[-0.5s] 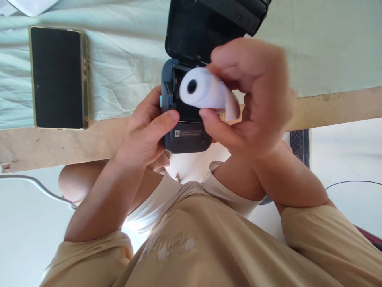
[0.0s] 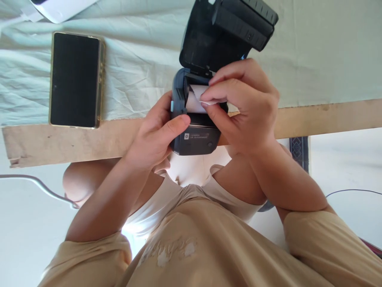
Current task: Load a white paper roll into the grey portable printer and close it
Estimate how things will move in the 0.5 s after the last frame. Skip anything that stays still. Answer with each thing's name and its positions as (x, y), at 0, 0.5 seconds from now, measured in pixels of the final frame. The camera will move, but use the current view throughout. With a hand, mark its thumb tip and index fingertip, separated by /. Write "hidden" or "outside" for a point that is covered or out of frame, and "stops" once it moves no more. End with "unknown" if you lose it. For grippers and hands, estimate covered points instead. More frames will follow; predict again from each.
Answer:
white paper roll: (202, 99) (201, 112)
left hand: (188, 111)/(194, 98) (189, 113)/(189, 104)
right hand: (211, 100)/(203, 110) (200, 129)/(194, 143)

